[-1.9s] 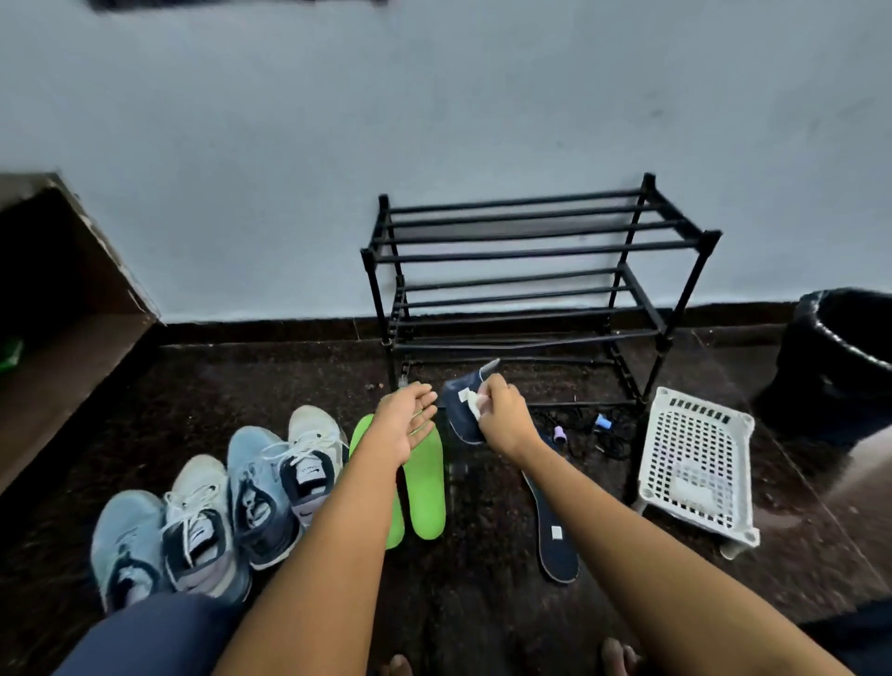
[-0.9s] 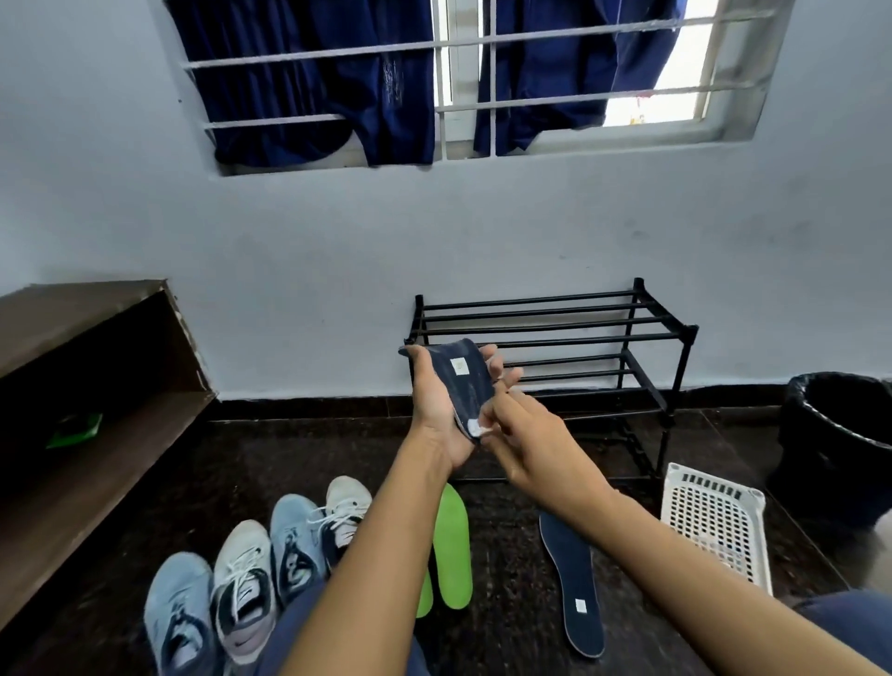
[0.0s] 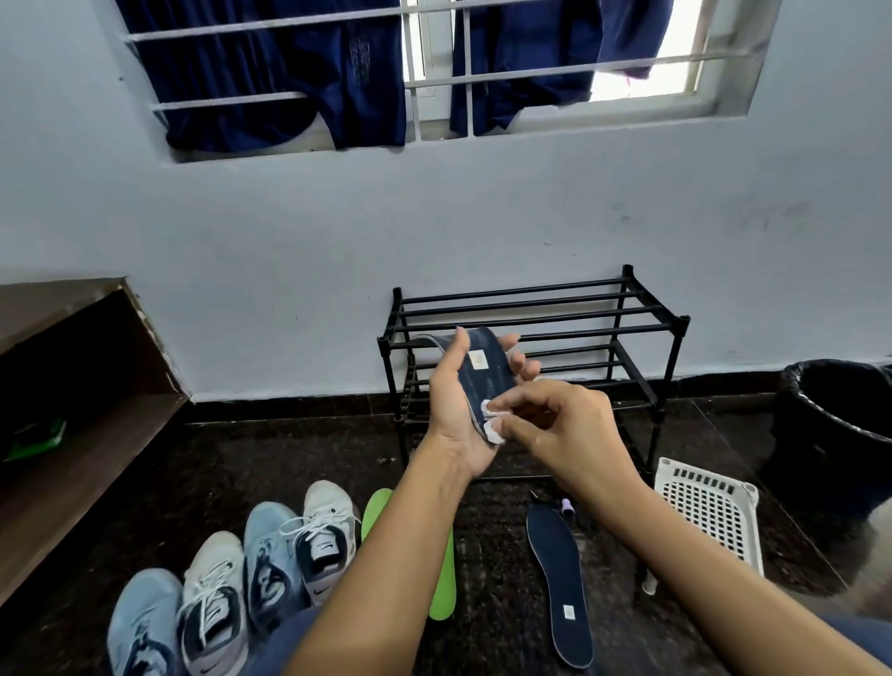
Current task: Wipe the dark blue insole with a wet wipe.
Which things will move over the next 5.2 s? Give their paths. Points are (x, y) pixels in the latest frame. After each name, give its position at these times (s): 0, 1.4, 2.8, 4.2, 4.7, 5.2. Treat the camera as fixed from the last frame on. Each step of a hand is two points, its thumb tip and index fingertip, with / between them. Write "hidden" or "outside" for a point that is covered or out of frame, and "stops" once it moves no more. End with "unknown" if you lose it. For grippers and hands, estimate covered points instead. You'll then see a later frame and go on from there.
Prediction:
dark blue insole: (477, 362) (492, 371) (501, 366) (479, 366) stops
white wet wipe: (493, 422) (503, 407) (507, 381) (488, 401) (471, 397) (470, 397)
left hand: (470, 326)/(521, 344) (482, 343)/(524, 360) (497, 347)/(543, 365) (463, 344)/(520, 355) (455, 335)/(526, 352) (463, 339)/(531, 360)
right hand: (494, 421)/(489, 402) (511, 403)/(504, 393) (514, 382)/(507, 372) (497, 408)/(492, 401) (480, 402)/(473, 388) (484, 400)/(472, 387)

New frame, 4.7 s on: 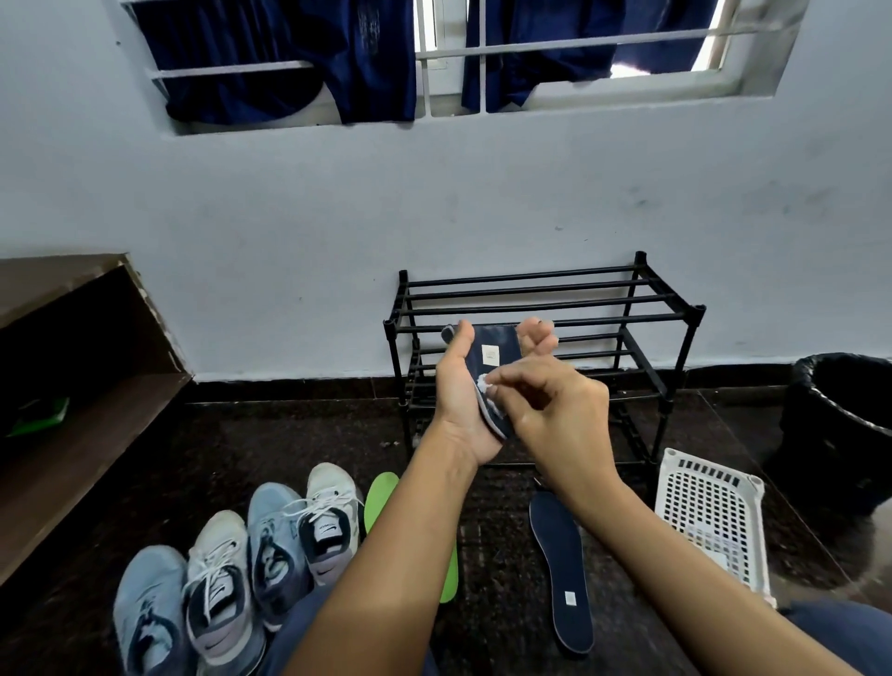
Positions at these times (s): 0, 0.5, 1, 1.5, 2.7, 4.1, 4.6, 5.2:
dark blue insole: (492, 350) (498, 354) (494, 354) (494, 355) (492, 358) (488, 347) (475, 344) (491, 346)
white wet wipe: (485, 385) (484, 385) (479, 387) (485, 389) (484, 387) (503, 362) (487, 414) (506, 362)
left hand: (468, 319)/(542, 339) (477, 324)/(547, 348) (476, 325)/(537, 339) (476, 326)/(535, 348) (472, 333)/(535, 353) (464, 321)/(522, 322) (452, 309)/(513, 316) (470, 320)/(528, 322)
right hand: (495, 390)/(488, 376) (498, 388)/(486, 374) (490, 389)/(481, 378) (497, 386)/(485, 372) (503, 387)/(489, 374) (513, 361)/(509, 354) (486, 402)/(481, 397) (518, 362)/(514, 354)

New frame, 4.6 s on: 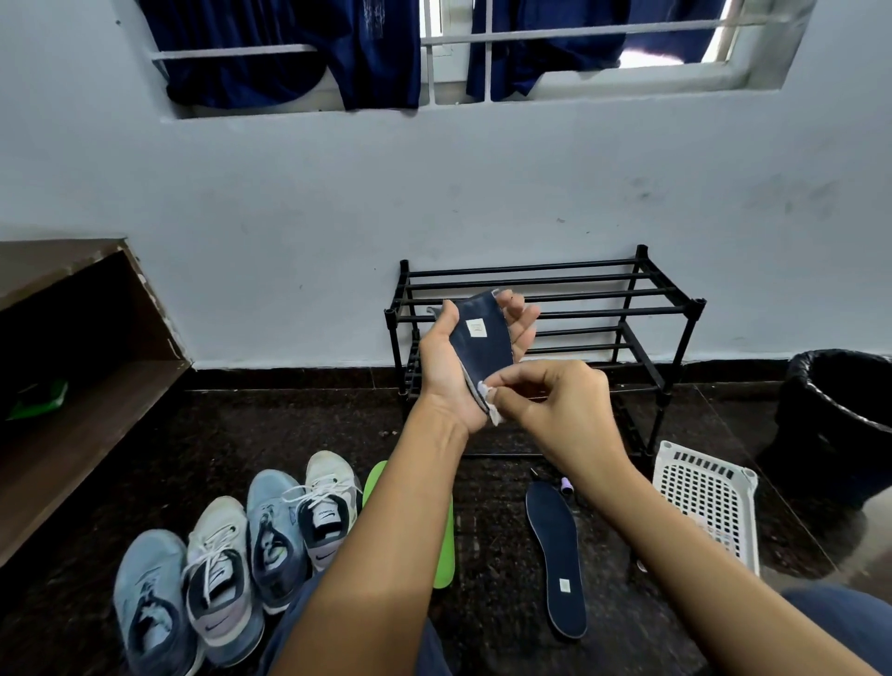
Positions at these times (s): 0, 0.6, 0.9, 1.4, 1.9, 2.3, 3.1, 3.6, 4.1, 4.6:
dark blue insole: (478, 332) (494, 333) (476, 332) (497, 336) (497, 337) (485, 334) (470, 336) (496, 336) (488, 330) (484, 334)
white wet wipe: (489, 400) (509, 349) (472, 376) (485, 375) (483, 370) (481, 396) (475, 402) (508, 351) (487, 351) (497, 363)
left hand: (456, 296)/(517, 305) (474, 308)/(531, 310) (456, 296)/(515, 309) (478, 309)/(541, 325) (478, 310)/(542, 326) (465, 301)/(527, 312) (447, 303)/(506, 313) (472, 311)/(532, 316) (465, 310)/(524, 311) (462, 305)/(511, 306)
right hand: (489, 389)/(484, 383) (521, 350)/(517, 342) (478, 379)/(469, 368) (497, 370)/(489, 356) (496, 371)/(483, 356) (488, 388)/(476, 378) (481, 398)/(469, 390) (519, 350)/(511, 341) (497, 354)/(486, 343) (506, 360)/(493, 355)

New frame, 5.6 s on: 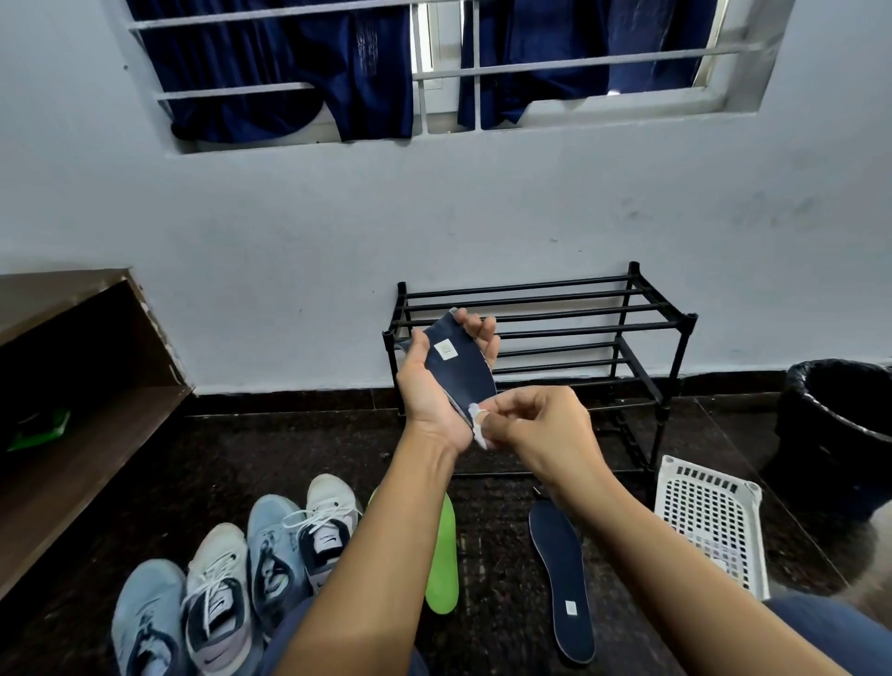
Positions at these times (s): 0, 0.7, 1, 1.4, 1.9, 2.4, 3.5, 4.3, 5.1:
dark blue insole: (452, 354) (480, 359) (483, 364) (471, 349) (443, 350) (484, 354) (479, 361) stops
white wet wipe: (478, 422) (488, 422) (520, 408) (529, 392) (525, 421) (497, 392) (487, 413) stops
left hand: (426, 325)/(469, 321) (455, 327)/(503, 330) (455, 328)/(499, 331) (447, 314)/(495, 316) (431, 308)/(478, 304) (483, 326)/(526, 343) (468, 329)/(514, 342) (470, 333)/(513, 346) (466, 338)/(511, 349)
right hand: (473, 412)/(475, 422) (501, 417)/(486, 415) (530, 403)/(517, 400) (525, 387)/(525, 384) (524, 407)/(525, 415) (505, 391)/(498, 385) (489, 404)/(479, 399) (491, 398)/(482, 390) (488, 402)/(479, 397)

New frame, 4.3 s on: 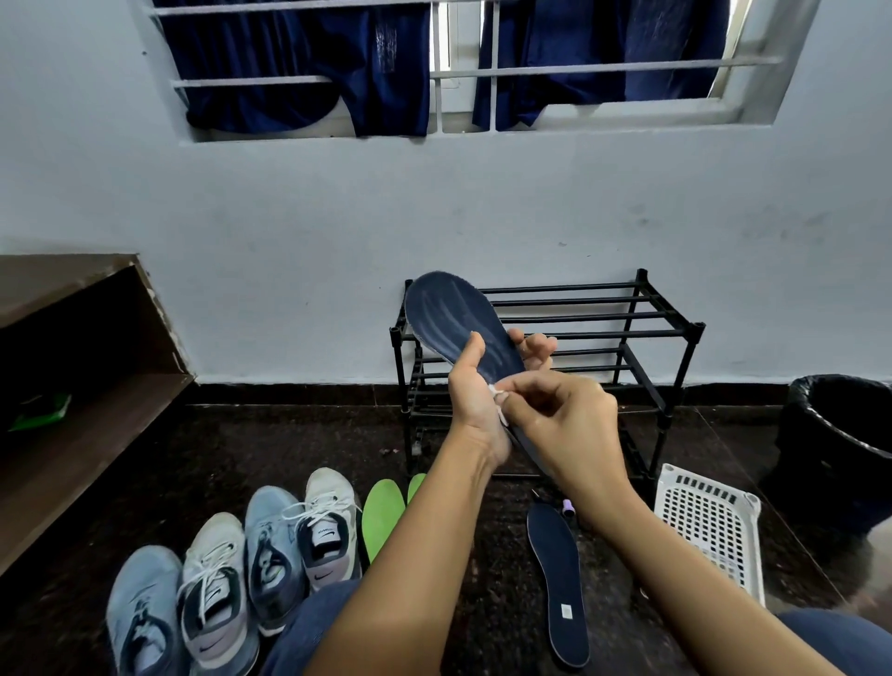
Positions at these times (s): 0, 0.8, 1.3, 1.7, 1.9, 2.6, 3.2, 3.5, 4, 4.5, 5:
dark blue insole: (491, 357) (488, 358) (498, 359) (481, 360) (492, 361) (476, 362) (475, 356) (457, 348) (475, 346) (489, 351) (493, 354)
white wet wipe: (499, 403) (496, 405) (518, 376) (492, 403) (500, 402) (488, 417) (524, 411) (527, 413) (489, 399) (499, 393) (499, 396)
left hand: (483, 331)/(526, 346) (479, 336)/(524, 349) (491, 341)/(534, 346) (471, 330)/(514, 340) (481, 331)/(525, 341) (466, 329)/(505, 337) (455, 307)/(505, 312) (430, 300)/(484, 293) (468, 305)/(506, 317) (482, 311)/(528, 327) (481, 316)/(526, 336)
right hand: (503, 397)/(495, 388) (500, 400)/(492, 395) (531, 373)/(526, 371) (499, 407)/(486, 396) (508, 400)/(500, 389) (494, 413)/(483, 404) (519, 397)/(521, 398) (529, 398)/(525, 400) (500, 396)/(487, 382) (503, 393)/(497, 384) (507, 396)/(496, 388)

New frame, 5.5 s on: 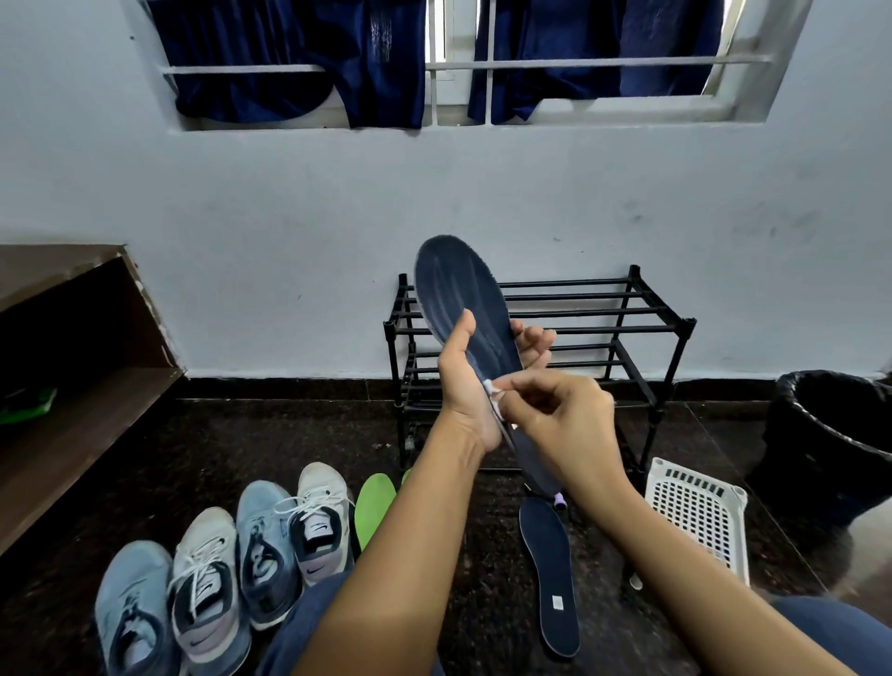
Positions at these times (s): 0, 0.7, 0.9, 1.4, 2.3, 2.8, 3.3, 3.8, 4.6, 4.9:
dark blue insole: (492, 355) (498, 359) (507, 356) (495, 360) (513, 361) (508, 360) (491, 361) (503, 368) (513, 370) (509, 372)
white wet wipe: (492, 390) (500, 389) (507, 383) (495, 393) (524, 372) (509, 390) (499, 388) stops
left hand: (477, 310)/(523, 332) (491, 316)/(530, 339) (500, 313)/(543, 339) (485, 313)/(529, 338) (510, 326)/(551, 344) (500, 327)/(548, 342) (477, 291)/(541, 315) (493, 315)/(549, 323) (529, 319)/(561, 323) (527, 327)/(564, 322)
right hand: (501, 393)/(491, 382) (508, 386)/(500, 379) (518, 382)/(509, 373) (505, 397)/(493, 385) (531, 370)/(524, 363) (517, 389)/(507, 382) (509, 381)/(497, 374) (512, 377)/(504, 371) (514, 382)/(504, 373) (511, 384)/(500, 374)

